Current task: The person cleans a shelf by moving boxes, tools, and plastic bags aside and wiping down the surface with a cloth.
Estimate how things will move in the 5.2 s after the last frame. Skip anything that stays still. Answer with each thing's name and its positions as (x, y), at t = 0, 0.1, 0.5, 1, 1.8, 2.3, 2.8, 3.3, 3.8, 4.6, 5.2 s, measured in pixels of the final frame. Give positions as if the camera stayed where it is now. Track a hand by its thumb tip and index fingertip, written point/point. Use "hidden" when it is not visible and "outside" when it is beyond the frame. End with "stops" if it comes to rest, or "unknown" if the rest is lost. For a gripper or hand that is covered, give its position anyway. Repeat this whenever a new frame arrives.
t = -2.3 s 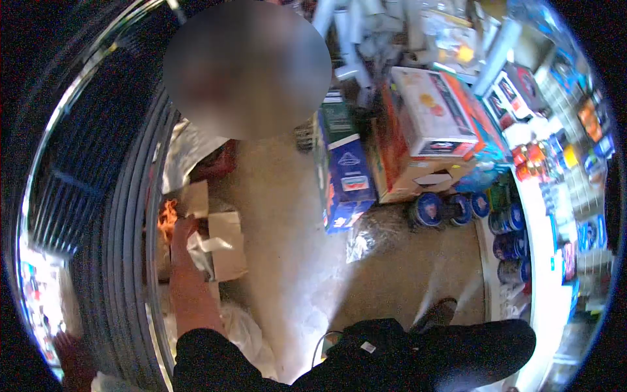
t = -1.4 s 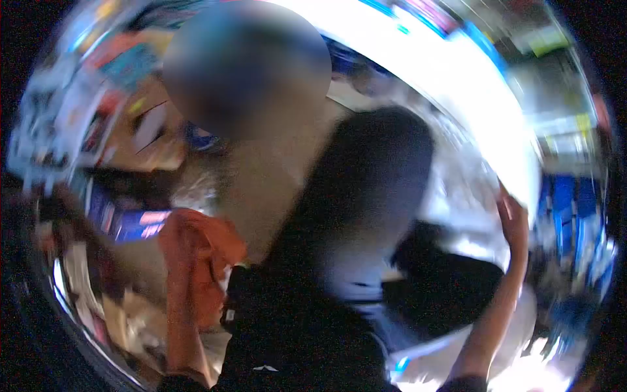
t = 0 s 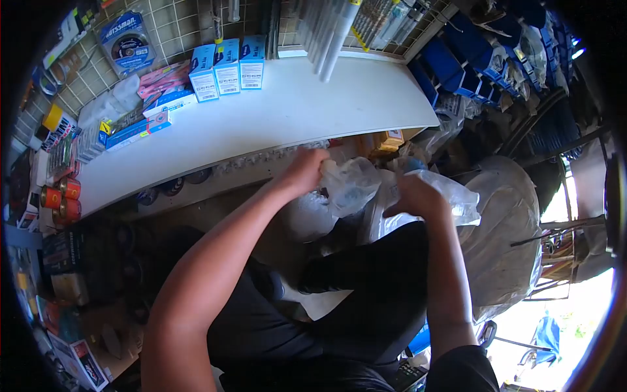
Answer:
large white filled plastic bag: (321, 204) (323, 206) (298, 214) (294, 214) (301, 217) (393, 149) (433, 92) (435, 97) (433, 68) (441, 65) (441, 65)
medium translucent filled plastic bag: (443, 198) (443, 198) (443, 198) (443, 198) (443, 198) (443, 198) (443, 198) (443, 198) (443, 198) (443, 198) (423, 185)
left hand: (318, 172)/(326, 166) (321, 163)/(325, 159) (302, 183)/(315, 160) (297, 221)/(299, 198) (303, 193)/(299, 188) (306, 145)/(318, 84) (307, 155)/(310, 134) (304, 176)/(304, 156) (302, 183)/(301, 164) (298, 185)/(298, 163) (293, 182)/(292, 161)
right hand: (383, 208)/(387, 171) (360, 232)/(363, 181) (324, 207)/(330, 200) (311, 203)/(312, 197) (313, 213)/(309, 197) (448, 121)/(446, 115) (461, 76)/(459, 68) (441, 114)/(457, 90) (451, 81)/(465, 63) (458, 107)/(485, 81) (439, 210)/(443, 177)

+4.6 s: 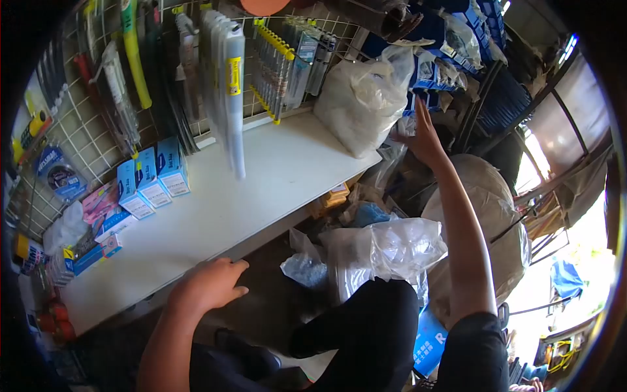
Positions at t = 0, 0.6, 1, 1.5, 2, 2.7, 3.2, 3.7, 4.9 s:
medium translucent filled plastic bag: (397, 245) (377, 237) (385, 219) (328, 140) (321, 127) (314, 119) (328, 127) stops
flat white pack in clear plastic: (362, 274) (362, 274) (362, 274) (362, 274) (362, 274) (362, 274) (362, 274) (399, 269) (422, 269)
left hand: (247, 293)/(242, 268) (242, 289)/(237, 265) (236, 285)/(230, 267) (238, 288)/(229, 267) (235, 292)/(231, 271) (241, 285)/(238, 264) (229, 288)/(228, 265) (219, 287)/(218, 265) (215, 288)/(208, 266)
right hand: (392, 143)/(416, 101) (401, 254)/(396, 221) (409, 240)/(415, 206) (330, 148)/(355, 118) (323, 155)/(334, 110) (329, 138)/(320, 115) (394, 307)/(390, 311) (382, 300)/(378, 307) (425, 286)/(428, 276)

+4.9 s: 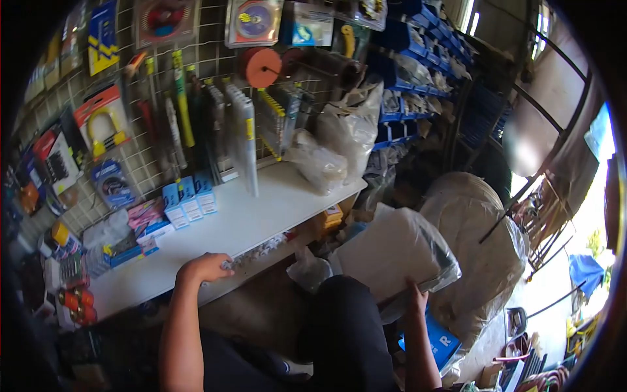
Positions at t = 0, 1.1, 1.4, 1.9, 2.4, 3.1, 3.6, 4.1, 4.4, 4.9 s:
flat white pack in clear plastic: (394, 255) (273, 212) (272, 210) (273, 203) (244, 222) stops
flat blue box with white lettering: (436, 343) (436, 343) (436, 343) (436, 343) (436, 343) (439, 333) (442, 281) (300, 214) (269, 195) (269, 197)
left hand: (233, 275)/(229, 262) (256, 248)/(251, 258) (260, 236)/(259, 245) (255, 236)/(249, 239) (245, 232)/(242, 234) (249, 250)/(250, 245) (241, 264)/(240, 253) (219, 284)/(217, 273) (207, 285)/(205, 275) (207, 285)/(205, 274)
right hand: (407, 278)/(412, 272) (305, 217)/(302, 223) (297, 243)/(293, 247) (295, 231)/(301, 240) (381, 351)/(378, 353) (425, 353)/(420, 351) (438, 313)/(437, 308) (316, 238)/(315, 233) (267, 227)/(264, 223) (284, 218)/(284, 225)

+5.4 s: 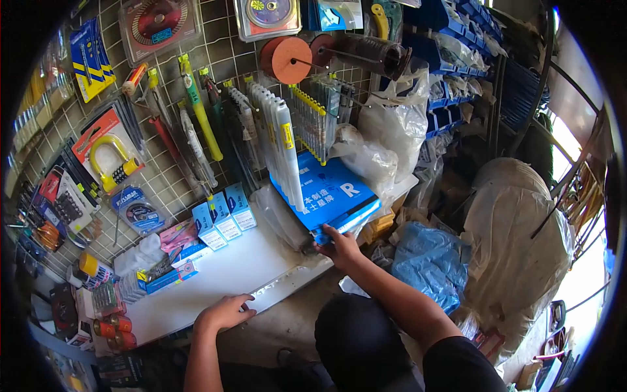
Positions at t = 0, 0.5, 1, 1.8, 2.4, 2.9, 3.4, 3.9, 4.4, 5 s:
small clear plastic bag: (463, 330) (463, 330) (463, 330) (460, 313) (496, 260) (343, 204) (314, 199) (310, 174) (297, 170) (297, 170)
left hand: (254, 313)/(251, 299) (255, 313)/(257, 298) (267, 303)/(268, 291) (267, 301)/(268, 291) (270, 302)/(267, 289) (262, 304)/(258, 291) (264, 303)/(260, 290) (264, 299)/(261, 288) (263, 301)/(261, 289) (266, 298)/(268, 285)
right hand: (326, 224)/(326, 224) (402, 332)/(401, 337) (468, 352)/(460, 360) (467, 321)/(472, 310) (524, 250)/(520, 241) (403, 202)/(399, 189) (332, 194)/(330, 185) (309, 197)/(309, 190) (376, 217)/(374, 210) (457, 351)/(456, 352)

